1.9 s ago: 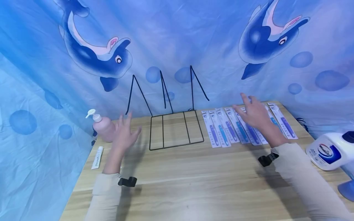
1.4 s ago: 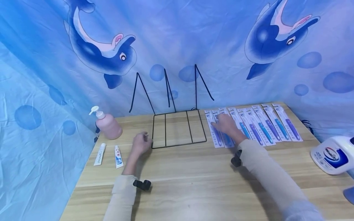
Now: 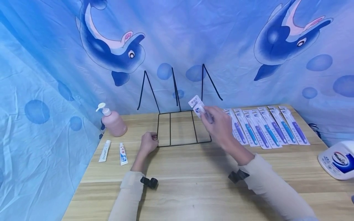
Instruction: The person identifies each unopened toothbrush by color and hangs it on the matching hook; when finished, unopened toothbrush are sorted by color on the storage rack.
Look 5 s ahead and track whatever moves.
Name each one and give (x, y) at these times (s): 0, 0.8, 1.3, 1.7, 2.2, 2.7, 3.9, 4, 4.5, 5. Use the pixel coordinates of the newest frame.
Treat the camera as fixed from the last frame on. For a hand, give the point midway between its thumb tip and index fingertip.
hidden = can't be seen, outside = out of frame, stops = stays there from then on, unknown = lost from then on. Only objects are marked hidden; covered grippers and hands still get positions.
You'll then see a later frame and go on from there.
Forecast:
purple toothbrush in package: (206, 117) (189, 117) (178, 98) (175, 89) stops
blue toothbrush in package: (230, 129) (230, 129) (230, 129) (230, 129) (230, 129) (224, 127) (229, 106) (231, 104) (237, 110) (232, 122)
right hand: (200, 111) (182, 112) (173, 90) (171, 81) (180, 93) (221, 116) (225, 95) (227, 91) (232, 98) (227, 110)

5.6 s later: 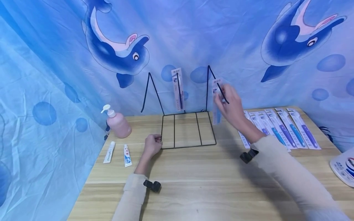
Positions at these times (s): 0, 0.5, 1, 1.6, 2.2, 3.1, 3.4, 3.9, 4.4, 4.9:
blue toothbrush in package: (217, 101) (210, 87) stops
purple toothbrush in package: (244, 139) (244, 139) (244, 139) (240, 127) (239, 126) (254, 104) (243, 110) (205, 126) (196, 128) (184, 107)
right hand: (216, 93) (209, 78) (212, 85) (236, 117) (235, 113) (245, 86) (234, 94) (197, 114) (187, 118) (179, 101)

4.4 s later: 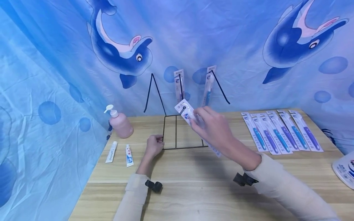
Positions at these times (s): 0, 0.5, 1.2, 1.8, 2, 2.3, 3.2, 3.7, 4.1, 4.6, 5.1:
purple toothbrush in package: (199, 128) (186, 107) (183, 95) stops
blue toothbrush in package: (255, 132) (255, 132) (255, 132) (255, 132) (255, 132) (254, 132) (253, 128) (252, 116) (247, 117) (238, 123) (220, 102)
right hand: (189, 118) (181, 102) (178, 87) (198, 103) (227, 110) (247, 117) (248, 112) (247, 101) (245, 104) (234, 112) (218, 96)

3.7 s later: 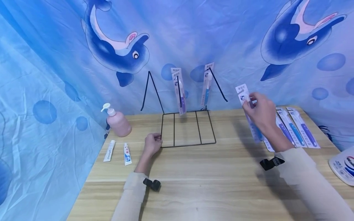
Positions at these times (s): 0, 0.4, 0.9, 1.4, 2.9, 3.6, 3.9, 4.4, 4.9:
blue toothbrush in package: (250, 114) (245, 114) (236, 121) (217, 100) (209, 88) stops
purple toothbrush in package: (268, 144) (268, 144) (268, 144) (268, 144) (268, 144) (262, 130) (262, 129) (265, 121) (262, 110)
right hand: (245, 99) (243, 102) (232, 109) (216, 93) (246, 99) (257, 121) (257, 118) (258, 107) (251, 92)

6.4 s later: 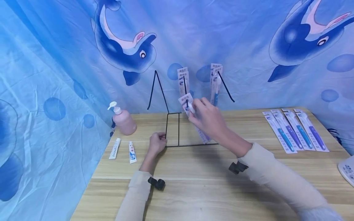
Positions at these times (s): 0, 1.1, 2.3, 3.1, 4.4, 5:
purple toothbrush in package: (195, 119) (187, 96) stops
blue toothbrush in package: (280, 132) (280, 132) (279, 132) (276, 127) (250, 119) (237, 121)
right hand: (189, 111) (183, 87) (275, 116) (274, 115) (249, 108) (235, 110)

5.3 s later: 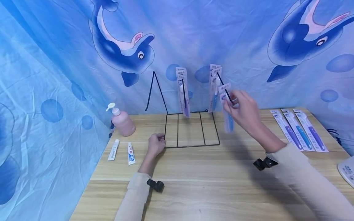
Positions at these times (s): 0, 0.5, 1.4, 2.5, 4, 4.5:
blue toothbrush in package: (227, 109) (217, 92) (214, 90) stops
purple toothbrush in package: (288, 130) (288, 130) (288, 130) (284, 129) (267, 113) (213, 126)
right hand: (225, 100) (216, 84) (222, 90) (279, 121) (260, 93) (209, 111)

